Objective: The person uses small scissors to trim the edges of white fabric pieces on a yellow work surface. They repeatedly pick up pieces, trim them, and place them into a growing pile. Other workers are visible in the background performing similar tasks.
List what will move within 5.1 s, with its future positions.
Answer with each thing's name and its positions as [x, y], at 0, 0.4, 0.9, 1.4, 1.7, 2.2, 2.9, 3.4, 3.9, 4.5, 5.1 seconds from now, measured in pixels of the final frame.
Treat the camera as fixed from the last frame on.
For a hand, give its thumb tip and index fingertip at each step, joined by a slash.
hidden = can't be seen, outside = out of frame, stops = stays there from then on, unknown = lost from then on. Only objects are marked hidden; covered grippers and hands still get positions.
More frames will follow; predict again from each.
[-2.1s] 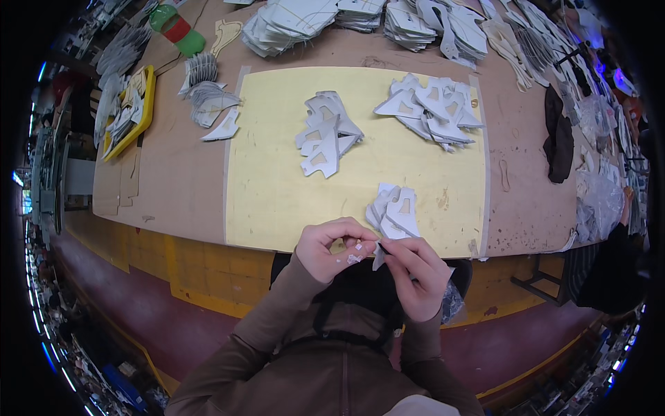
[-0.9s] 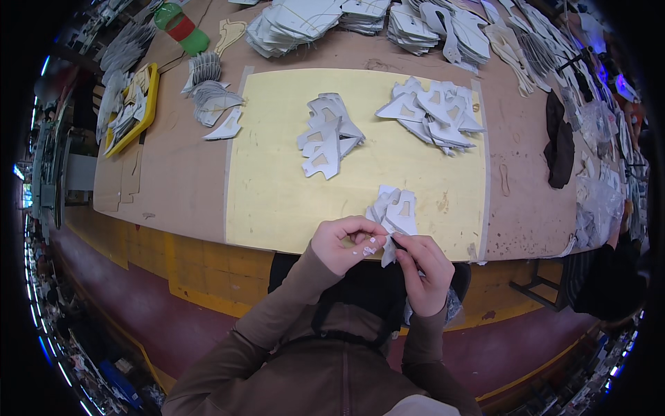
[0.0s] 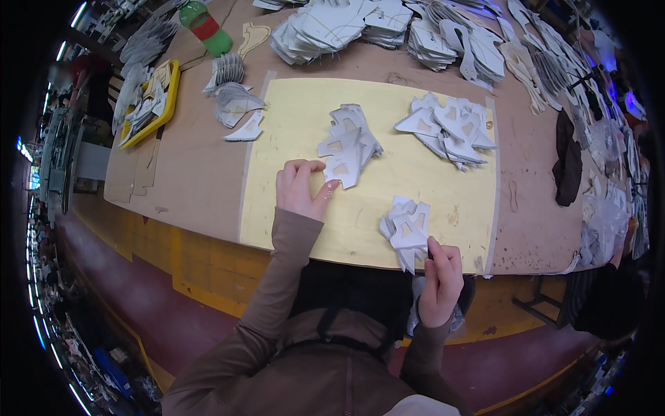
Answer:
small black scissors: [431, 254] [397, 269] [366, 240] [380, 244] [384, 247] [389, 250] [382, 255] [383, 253] [393, 246] [399, 251] [406, 254]
white fabric piece: [342, 166] [375, 203] [378, 218] [377, 223] [380, 234] [379, 247] [373, 262] [376, 261] [379, 258] stops
left hand: [329, 180]/[319, 167] [342, 211]/[338, 206] [348, 232]/[351, 227] [362, 239]/[366, 232] [367, 240]/[370, 235] [371, 247]/[375, 242] [365, 247]/[369, 242] [367, 247]/[369, 242] [367, 245]/[368, 238] [381, 244]/[388, 219] [374, 242]/[379, 228]
right hand: [427, 259]/[429, 238] [390, 271]/[397, 247] [365, 250]/[366, 223] [376, 248]/[382, 224] [382, 252]/[388, 227] [386, 254]/[392, 231] [382, 259]/[382, 235] [380, 256]/[384, 234] [380, 254]/[381, 239] [400, 252]/[396, 229] [385, 251]/[396, 228]

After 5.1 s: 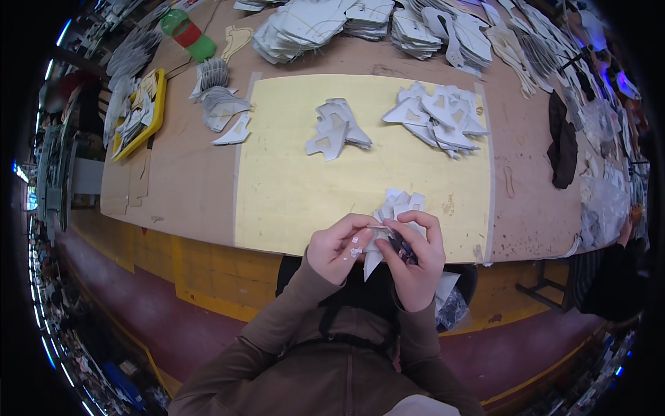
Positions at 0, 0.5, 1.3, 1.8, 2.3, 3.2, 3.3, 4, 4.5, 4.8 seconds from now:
small black scissors: [402, 248] [433, 230] [365, 255] [415, 262] [487, 264] [379, 280] [379, 279] [418, 299] [426, 303] [448, 298]
white fabric piece: [375, 248] [355, 215] [377, 225] [383, 245] [462, 257] [479, 291] [479, 291] [463, 290] [440, 285] [439, 285]
small stack of white fabric pieces: [400, 206] [400, 206] [400, 206] [400, 206] [400, 206] [400, 206] [400, 206] [409, 226] [397, 229] [438, 181]
left hand: [369, 237]/[373, 222] [348, 228]/[340, 192] [363, 227]/[361, 213] [370, 240]/[371, 225] [342, 229]/[353, 220] [379, 261]/[357, 191] [378, 262]/[359, 194] [384, 233]/[385, 188] [386, 237]/[379, 214] [434, 185]/[432, 160]
right hand: [380, 245]/[389, 221] [416, 230]/[427, 210] [359, 260]/[358, 239] [387, 260]/[403, 229] [468, 258]/[471, 251] [363, 278]/[368, 268] [364, 275]/[368, 267] [467, 294]/[469, 291] [423, 295]/[424, 294] [448, 291]/[449, 288]

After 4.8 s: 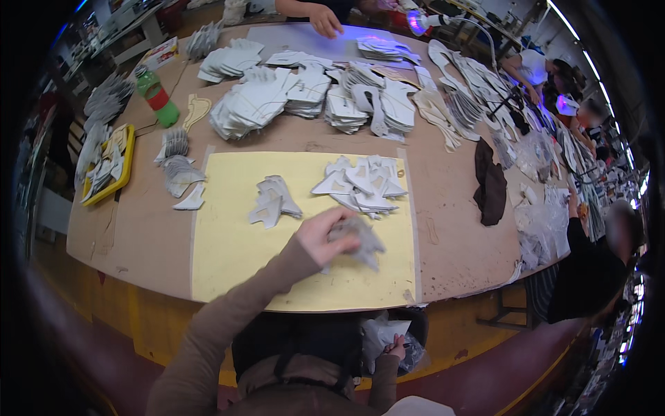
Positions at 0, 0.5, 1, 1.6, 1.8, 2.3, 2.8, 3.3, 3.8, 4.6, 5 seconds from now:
small black scissors: [402, 343] [417, 355] [459, 338] [345, 276] [410, 197] [310, 209] [401, 176] [307, 280] [311, 293] [336, 297] [362, 292]
small stack of white fabric pieces: [359, 239] [375, 191] stops
white fabric piece: [267, 206] [267, 206] [268, 215] [315, 262] [373, 181] [371, 178] hidden hidden hidden hidden hidden
white fabric piece: hidden hidden [278, 198] [278, 198] [278, 198] [287, 204] [375, 176] [376, 184] stops
white fabric piece: hidden hidden hidden hidden hidden hidden [289, 206] [297, 285] [302, 296] [311, 290] [312, 285]
left hand: [357, 243]/[355, 222] [292, 205]/[282, 172] [268, 226]/[255, 206] [310, 259]/[315, 238] [276, 191]/[273, 166] [283, 205]/[282, 199] [276, 200]/[277, 196] [291, 276]/[294, 273] [297, 293]/[301, 289] [298, 287]/[301, 281] [296, 278]/[298, 275]
right hand: [401, 337]/[402, 334] [415, 344]/[419, 343] [465, 324]/[472, 320] [332, 273]/[329, 254] [383, 198]/[386, 180] [299, 209]/[299, 194] [381, 173]/[384, 162] [302, 287]/[300, 266] [310, 298]/[309, 281] [322, 296]/[327, 284] [365, 285]/[354, 281]

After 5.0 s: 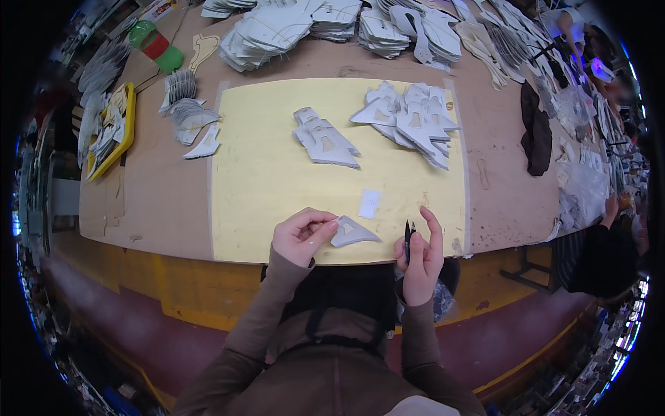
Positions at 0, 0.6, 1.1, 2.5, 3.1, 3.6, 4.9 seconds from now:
small black scissors: [408, 241] [416, 250] [418, 241] [414, 256] [459, 234] [438, 243] [366, 253]
white fabric piece: [352, 233] [353, 236] [352, 237] [352, 242] [353, 239] [347, 235] [356, 259]
left hand: [334, 226]/[335, 222] [337, 229]/[336, 225] [336, 229]/[336, 226] [336, 235]/[336, 230] [337, 232]/[337, 227] [324, 225]/[326, 220] [348, 253]/[354, 245]
right hand: [413, 233]/[399, 227] [423, 237]/[401, 247] [425, 230]/[406, 250] [416, 237]/[402, 258] [443, 226]/[442, 214] [430, 232]/[413, 218] [363, 258]/[365, 238]

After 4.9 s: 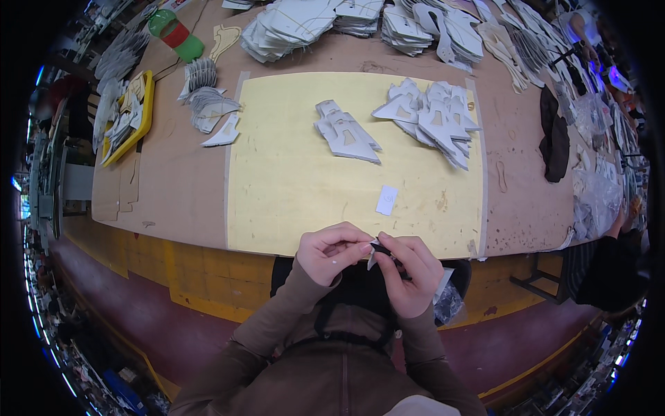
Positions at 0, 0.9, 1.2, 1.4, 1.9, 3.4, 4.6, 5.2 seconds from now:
small black scissors: [382, 250] [381, 253] [379, 252] [380, 252] [379, 255] [378, 249] [365, 259] [382, 246]
white fabric piece: [372, 255] [373, 258] [372, 258] [372, 260] [371, 261] [374, 248] [379, 235] [370, 256]
left hand: [365, 248]/[370, 241] [364, 253]/[370, 245] [363, 254]/[369, 245] [364, 257]/[371, 248] [362, 257]/[369, 247] [364, 252]/[367, 244] [358, 233]/[360, 226] [361, 245]/[368, 236]
right hand: [379, 254]/[383, 234] [381, 258]/[382, 239] [379, 257]/[382, 237] [379, 258]/[383, 237] [380, 260]/[381, 240] [377, 253]/[380, 233] [361, 273]/[348, 254] [379, 255]/[383, 229]

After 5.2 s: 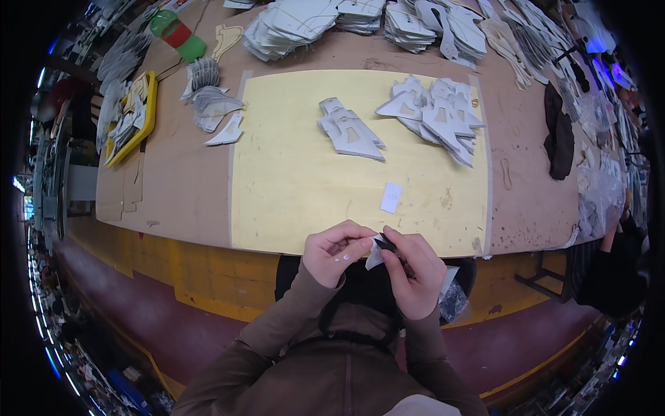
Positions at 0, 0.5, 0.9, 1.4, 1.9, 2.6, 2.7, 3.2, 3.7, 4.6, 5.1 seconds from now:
small black scissors: [387, 244] [388, 245] [390, 245] [399, 247] [421, 253] [439, 244] [424, 256] [388, 240] [390, 244] [388, 249] [387, 250]
white fabric piece: [374, 254] [374, 257] [374, 255] [379, 254] [393, 251] [422, 224] stops
white fabric piece: hidden hidden hidden hidden [359, 145] [357, 151] [361, 163] [377, 244] [381, 251] stops
left hand: [365, 243]/[373, 234] [367, 246]/[375, 240] [367, 245]/[374, 237] [370, 248]/[376, 239] [382, 233]/[387, 219] [338, 148]/[336, 142] [339, 169]/[337, 163] [369, 235]/[373, 227] [370, 242]/[375, 233] [369, 246]/[372, 240] [372, 248]/[377, 241]
right hand: [384, 253]/[388, 227] [385, 252]/[387, 229] [382, 250]/[388, 227] [386, 250]/[391, 226] [401, 246]/[414, 222] [424, 243]/[435, 219] [407, 257]/[414, 232] [385, 248]/[391, 225] [385, 251]/[389, 228] stops

